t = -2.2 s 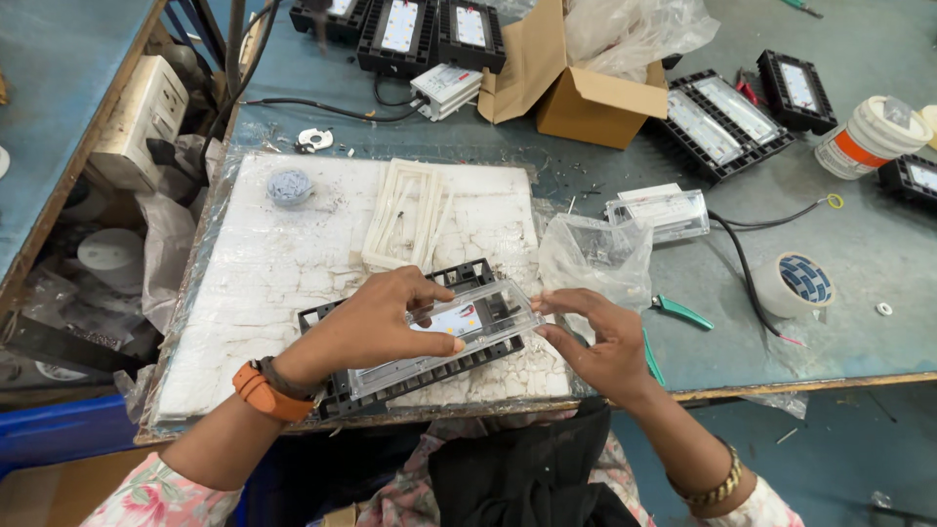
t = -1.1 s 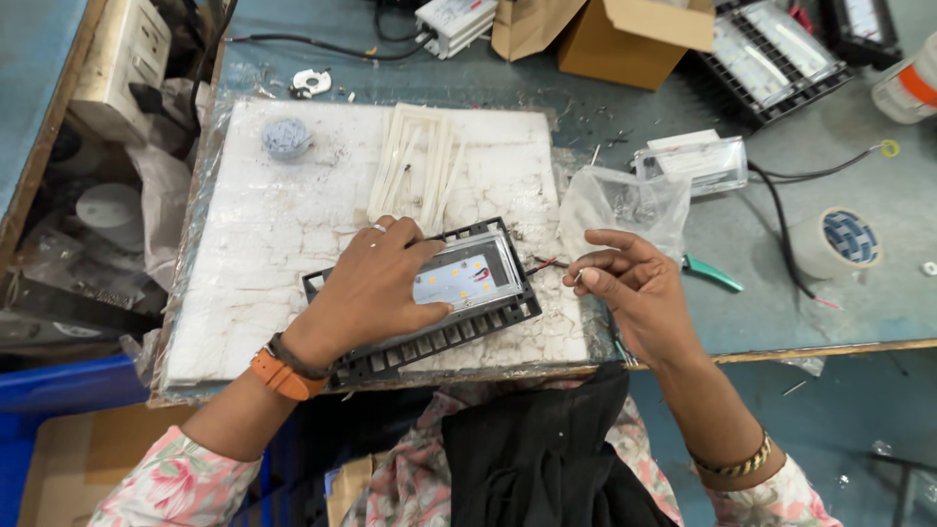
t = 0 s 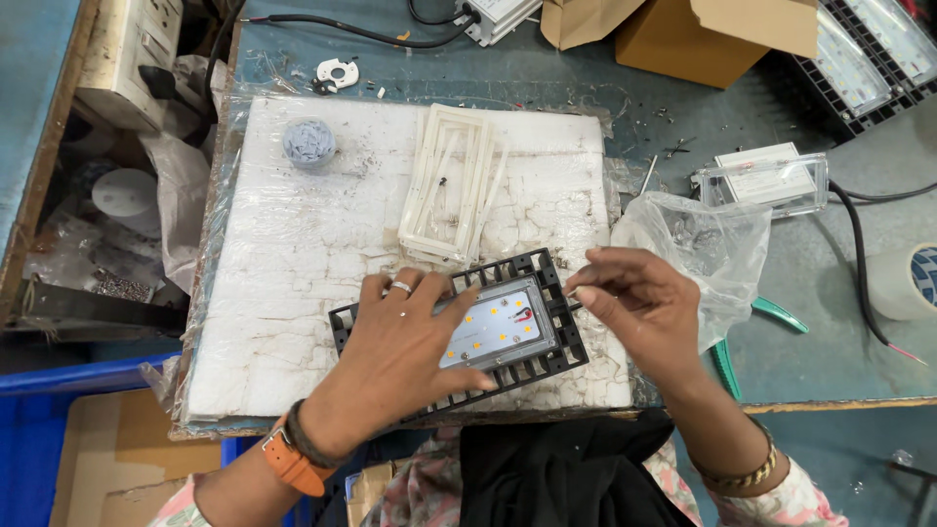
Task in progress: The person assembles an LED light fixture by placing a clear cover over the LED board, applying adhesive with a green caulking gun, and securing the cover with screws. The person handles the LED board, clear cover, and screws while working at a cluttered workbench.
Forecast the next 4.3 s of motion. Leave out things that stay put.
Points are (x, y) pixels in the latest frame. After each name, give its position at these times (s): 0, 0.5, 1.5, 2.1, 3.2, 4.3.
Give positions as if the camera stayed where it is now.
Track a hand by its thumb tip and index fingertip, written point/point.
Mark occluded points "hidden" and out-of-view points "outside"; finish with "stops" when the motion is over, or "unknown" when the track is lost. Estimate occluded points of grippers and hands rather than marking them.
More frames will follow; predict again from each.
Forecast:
green electric screwdriver: hidden hidden (820, 141) (765, 201) (737, 153) (718, 147)
small metal screw: (571, 294) (558, 294) (533, 293) (538, 289) hidden hidden
left hand: (494, 379)/(480, 290) (534, 311)/(521, 313) (540, 306)/(531, 301) (542, 307)/(533, 299) (544, 336)/(526, 277) (544, 339)/(526, 245)
right hand: (586, 295)/(592, 258) (565, 274)/(570, 249) outside/(792, 48) outside/(771, 125) (811, 224)/(653, 138) (732, 221)/(599, 152)

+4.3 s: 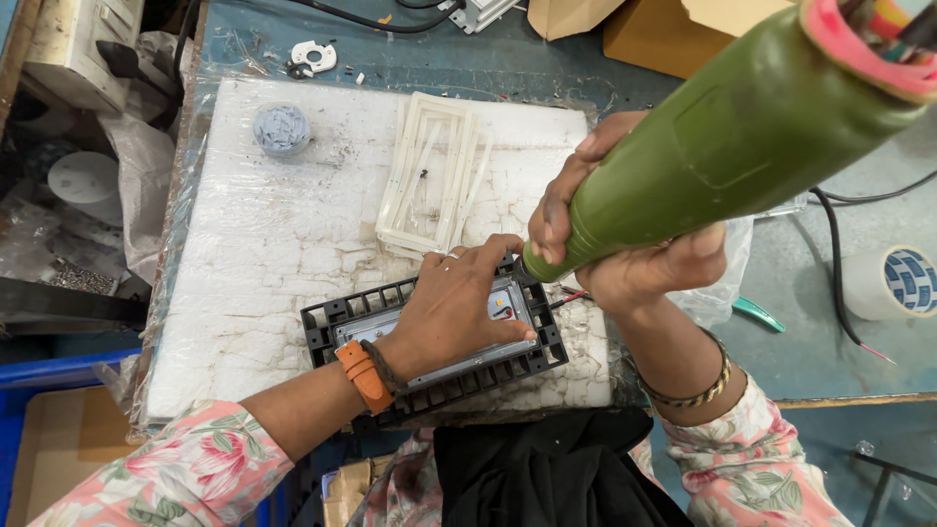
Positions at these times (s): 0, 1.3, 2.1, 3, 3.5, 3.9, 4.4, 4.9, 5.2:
green electric screwdriver: (717, 146) (719, 215) (896, 82) (761, 73) (558, 228) (570, 243) (485, 246) (423, 245) (361, 237)
small metal screw: hidden hidden hidden (380, 339) (399, 347) (399, 359) (389, 357) hidden hidden
left hand: (531, 339)/(514, 242) (506, 250)/(502, 201) (543, 244)/(560, 241) (395, 339)/(369, 333) (405, 357)/(386, 356) (409, 365)/(391, 367) (413, 405)/(382, 363) (411, 393)/(384, 358) (404, 392)/(343, 344)
right hand: (731, 224)/(592, 148) (873, 168)/(735, 144) outside/(782, 86) outside/(647, 98) (799, 274)/(554, 162) (794, 293)/(557, 182) (586, 296)/(439, 232) (442, 323)/(361, 247) (387, 353)/(314, 260)

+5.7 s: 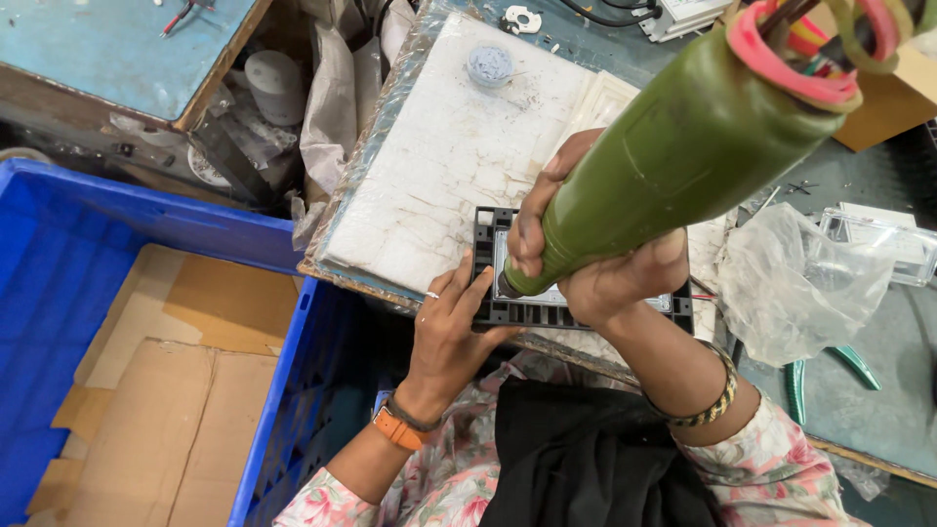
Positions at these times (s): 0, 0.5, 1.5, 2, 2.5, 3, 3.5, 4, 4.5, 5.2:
clear plastic lens cover: (564, 284) (564, 284) (564, 284) (564, 284) (573, 279) (567, 277) (570, 275) (578, 278) (586, 279) (611, 280)
green electric screwdriver: (674, 158) outside (927, 133) outside outside outside (931, 290) (936, 258) outside outside
left hand: (515, 330)/(488, 268) (509, 270)/(485, 243) (604, 207)/(586, 204) (667, 338)/(656, 325) (664, 341)/(677, 317) (652, 342)/(667, 299) (605, 346)/(635, 237) (608, 346)/(635, 240) (620, 356)/(646, 246) (645, 313)/(646, 292)
right hand: (680, 230)/(555, 181) outside outside/(902, 106) outside outside outside/(886, 228) outside/(841, 244) outside/(841, 228) outside/(849, 233) outside

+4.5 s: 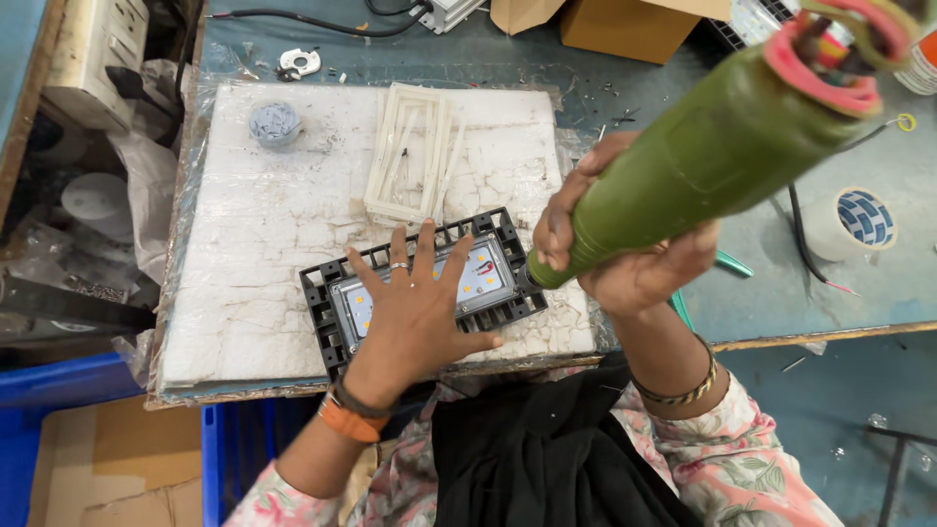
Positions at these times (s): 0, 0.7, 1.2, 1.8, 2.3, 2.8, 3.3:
green electric screwdriver: (703, 154) (824, 119) (779, 54) outside outside hidden hidden
clear plastic bag of screws: (588, 172) (588, 172) (588, 172) (588, 172) (619, 241) (612, 233) (619, 236)
left hand: (497, 345)/(477, 232) (512, 291)/(508, 270) (513, 190)/(506, 184) (582, 243)/(622, 196) (578, 290)/(598, 253) (579, 283)/(587, 242) (587, 283)/(597, 241)
right hand: (726, 228)/(592, 173) outside/(755, 115) (911, 65)/(736, 45) outside (633, 229)/(627, 213) (602, 209)/(603, 211) (636, 209)/(628, 212)

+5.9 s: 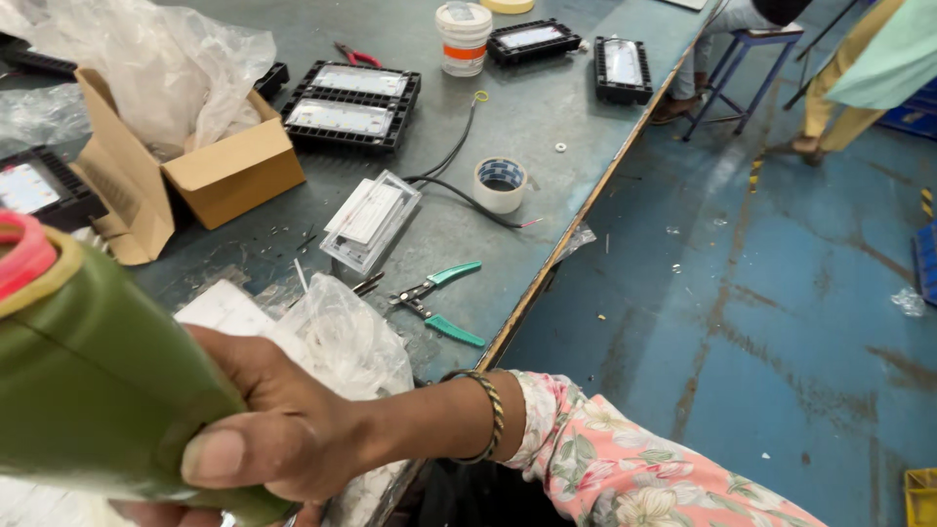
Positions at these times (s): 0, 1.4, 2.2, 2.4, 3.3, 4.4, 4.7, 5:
green electric screwdriver: (103, 388) (282, 303) (309, 310) (355, 327) (179, 280) (234, 305) (248, 334) (250, 327)
right hand: (208, 452)/(148, 417) (219, 441)/(172, 348) (253, 444)/(206, 378) (313, 437)/(234, 391) (172, 330)/(112, 294) (255, 285)/(180, 334) (291, 301)/(168, 359) (302, 296)/(172, 355)

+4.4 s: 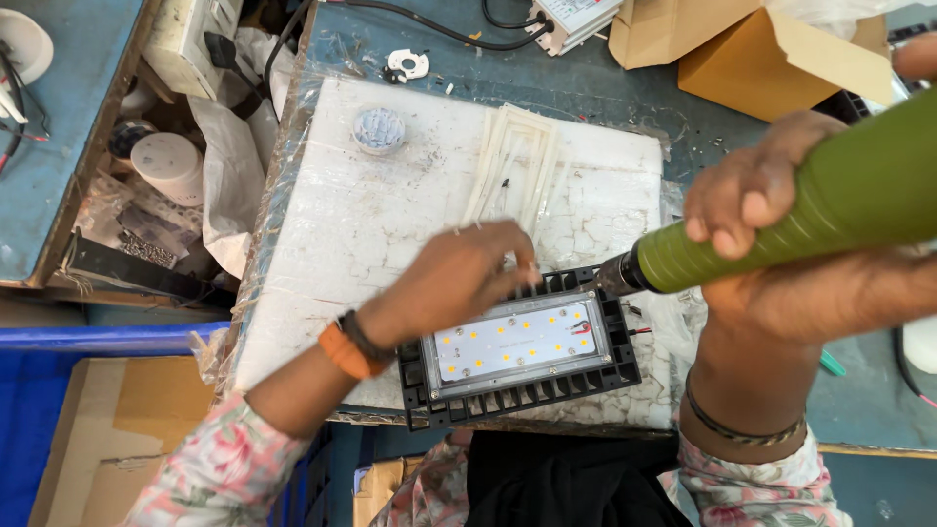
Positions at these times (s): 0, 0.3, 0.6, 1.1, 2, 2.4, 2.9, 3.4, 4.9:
green electric screwdriver: (805, 205) (771, 238) (777, 233) (778, 229) (777, 245) (921, 237) outside outside (741, 233)
left hand: (530, 272)/(519, 263) (534, 312)/(532, 304) (534, 311)/(531, 303) (535, 314)/(530, 304) (535, 305)/(545, 285) (558, 250)/(566, 248) (608, 266)/(613, 253) (599, 229)/(578, 230) (531, 340)/(511, 309)
right hand: outside/(799, 197) outside/(777, 210) outside/(770, 206) outside/(813, 164) outside/(807, 179) outside/(914, 194) outside outside (935, 332)/(752, 168)

